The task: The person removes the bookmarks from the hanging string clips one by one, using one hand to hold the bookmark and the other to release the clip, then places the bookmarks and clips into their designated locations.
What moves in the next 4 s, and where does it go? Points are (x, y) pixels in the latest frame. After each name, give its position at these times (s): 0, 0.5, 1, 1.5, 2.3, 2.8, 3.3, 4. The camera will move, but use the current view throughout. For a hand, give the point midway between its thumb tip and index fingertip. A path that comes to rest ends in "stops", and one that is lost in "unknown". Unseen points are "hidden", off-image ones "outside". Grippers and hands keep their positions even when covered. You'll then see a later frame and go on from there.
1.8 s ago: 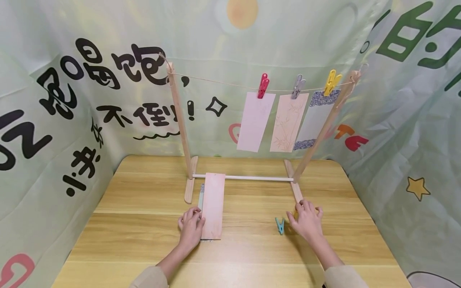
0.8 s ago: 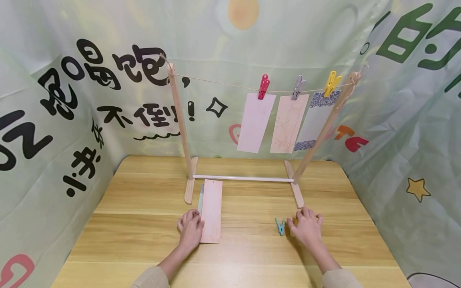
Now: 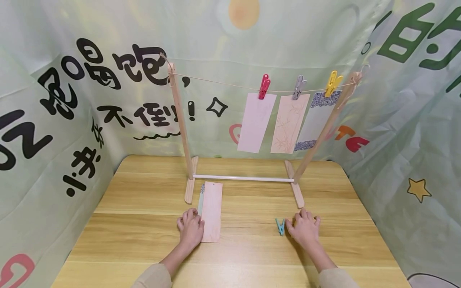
left hand: (206, 224) (205, 224) (205, 223) (206, 222) (207, 222) (207, 222) (209, 214) (216, 192)
right hand: (295, 222) (295, 222) (294, 221) (294, 222) (293, 222) (294, 223) (295, 214) (293, 179)

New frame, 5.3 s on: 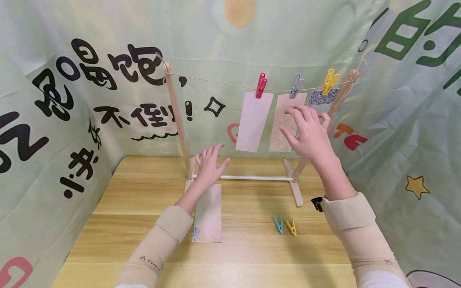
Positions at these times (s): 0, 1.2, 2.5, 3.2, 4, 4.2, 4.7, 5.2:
red clothespin: (261, 85) (261, 85) (261, 86) (261, 88) (261, 87) (262, 86) (266, 79) (274, 79)
left hand: (231, 151) (241, 138) (243, 136) (242, 140) (241, 140) stops
right hand: (288, 121) (273, 77) (264, 78) (264, 80) (265, 79) (267, 77) (272, 67) (279, 68)

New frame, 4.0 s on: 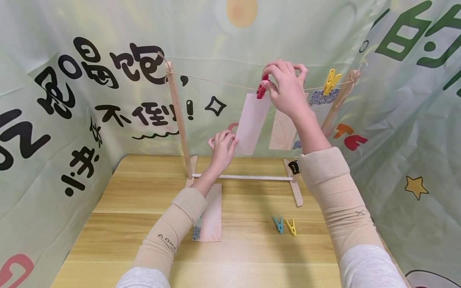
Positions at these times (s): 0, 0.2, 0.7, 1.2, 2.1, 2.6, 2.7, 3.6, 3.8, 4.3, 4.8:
pale lilac bookmark: (251, 125) (251, 124) (251, 123) (249, 125) (244, 133) (243, 140) (242, 142) (235, 161) (233, 165) (229, 176) (227, 185)
red clothespin: (262, 87) (263, 86) (267, 78) (274, 79) (283, 94) (285, 112) (285, 117) (294, 148) (298, 154) (303, 170) (308, 184)
left hand: (242, 139) (241, 139) (240, 138) (239, 141) (236, 149) (235, 155) (234, 157) (229, 177) (227, 181) (223, 191) (222, 201)
right hand: (267, 79) (268, 77) (274, 67) (281, 68) (289, 89) (290, 110) (290, 114) (297, 148) (299, 154) (304, 171) (309, 186)

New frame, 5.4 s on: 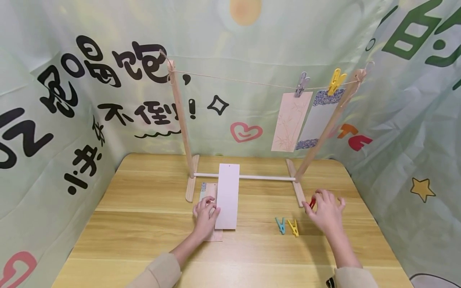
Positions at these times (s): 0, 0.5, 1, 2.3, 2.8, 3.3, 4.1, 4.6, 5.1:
pale lilac bookmark: (228, 197) (225, 202) (222, 207) (217, 211) (219, 215) stops
red clothespin: (313, 202) (312, 213) (308, 222) hidden hidden hidden hidden hidden hidden
left hand: (223, 211) (221, 215) (219, 219) (214, 221) stops
right hand: (314, 204) (313, 214) (311, 221) (307, 226) (307, 225) stops

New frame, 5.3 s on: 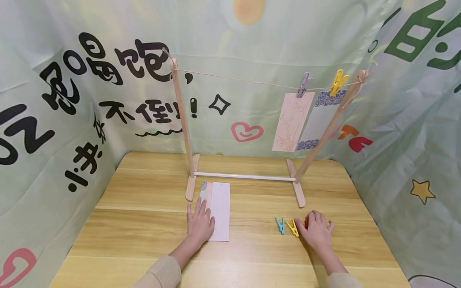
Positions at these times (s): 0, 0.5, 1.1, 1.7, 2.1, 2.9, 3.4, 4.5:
left hand: (214, 216) (221, 202) (234, 184) (245, 167) (258, 154) (270, 144) (278, 143) (284, 141)
right hand: (307, 221) (311, 205) (317, 172) (325, 140) (326, 113) (323, 79) (320, 75) (310, 75)

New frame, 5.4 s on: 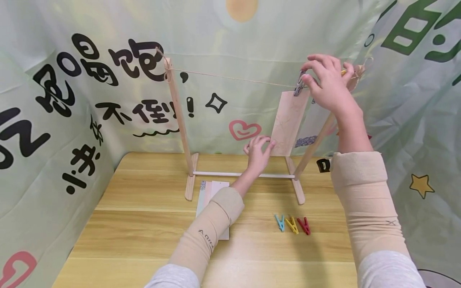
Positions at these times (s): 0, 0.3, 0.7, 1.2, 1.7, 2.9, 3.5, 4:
peach floral bookmark: (289, 123) (289, 123) (288, 122) (286, 121) (283, 122) (263, 131) (256, 136) (251, 144)
gray-purple clothespin: (300, 84) (300, 83) (300, 80) (308, 73) (309, 72) (320, 97) (318, 117) (318, 132)
left hand: (278, 141) (277, 141) (277, 140) (276, 139) (273, 141) (256, 150) (249, 156) (244, 162)
right hand: (307, 73) (307, 73) (309, 69) (318, 59) (320, 60) (326, 95) (325, 115) (324, 131)

